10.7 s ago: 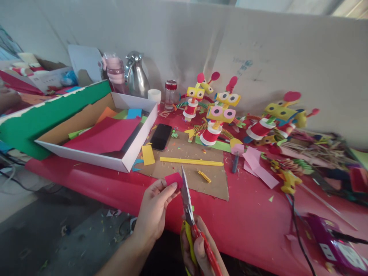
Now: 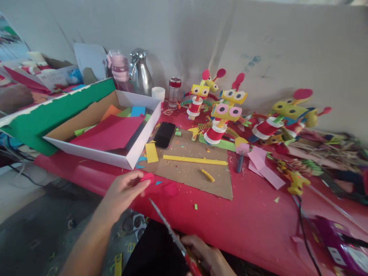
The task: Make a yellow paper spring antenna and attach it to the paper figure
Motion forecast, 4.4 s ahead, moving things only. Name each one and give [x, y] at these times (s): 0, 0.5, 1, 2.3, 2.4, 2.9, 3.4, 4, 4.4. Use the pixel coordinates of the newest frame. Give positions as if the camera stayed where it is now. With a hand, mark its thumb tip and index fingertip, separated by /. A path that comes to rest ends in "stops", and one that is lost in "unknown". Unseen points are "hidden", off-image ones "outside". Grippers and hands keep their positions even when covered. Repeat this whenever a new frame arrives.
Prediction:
scissors with red and yellow handles: hidden [231, 214] [253, 188] [273, 190] stops
small red paper piece: [170, 189] [170, 189] [170, 189] [163, 169] [172, 166] stops
red paper circle: [147, 178] hidden hidden [228, 159] [228, 157] [233, 155] [239, 152] stops
yellow paper spring: [208, 176] [208, 176] [208, 176] [208, 176] [208, 176] [220, 161] [220, 153] [224, 159] [224, 160]

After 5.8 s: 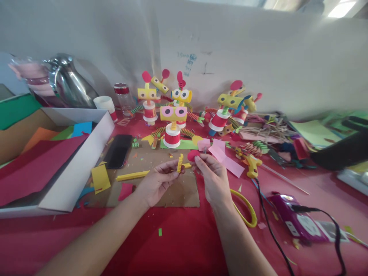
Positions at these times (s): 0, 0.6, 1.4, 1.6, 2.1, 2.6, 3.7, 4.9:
scissors with red and yellow handles: [231, 193] [231, 193] [219, 190] [228, 197] [208, 208] [203, 208] [207, 209] [207, 210]
red paper circle: [193, 156] [178, 185] stops
yellow paper spring: [180, 163] [172, 157] [168, 157] [170, 157] [177, 164] [176, 164] [176, 167] [176, 170]
left hand: [179, 174]/[180, 160] [169, 164]/[172, 156] [169, 163]/[168, 159] [171, 165]/[170, 159] [177, 168]/[174, 163] [178, 170]/[174, 163] [179, 172]/[175, 166] [178, 172]/[172, 165]
right hand: [197, 157]/[193, 158] [183, 179]/[181, 187] [234, 215]/[229, 192] [235, 219]/[236, 195] [207, 233]/[211, 202] [203, 229]/[207, 203] [219, 235]/[210, 203] [219, 234]/[212, 205]

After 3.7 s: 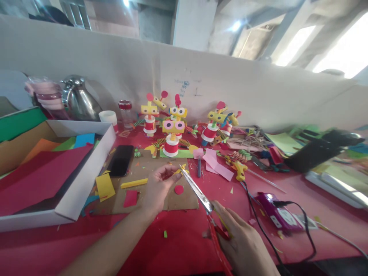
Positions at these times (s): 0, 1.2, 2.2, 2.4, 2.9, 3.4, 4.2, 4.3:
scissors with red and yellow handles: [207, 205] [207, 205] [219, 197] [216, 194] [224, 199] stops
yellow paper spring: [181, 169] [180, 172] [176, 167] [174, 165] [179, 168] [182, 169] stops
left hand: [182, 174]/[178, 169] [181, 174]/[175, 169] [176, 169]/[176, 165] [173, 166]/[174, 163] [177, 171]/[175, 167] [178, 171]/[175, 168] [182, 173]/[179, 170] [182, 173]/[179, 170]
right hand: [218, 228]/[209, 201] [218, 228]/[210, 203] [224, 211]/[223, 198] [222, 206]/[221, 198] [199, 183]/[193, 177] [184, 165]/[182, 165] stops

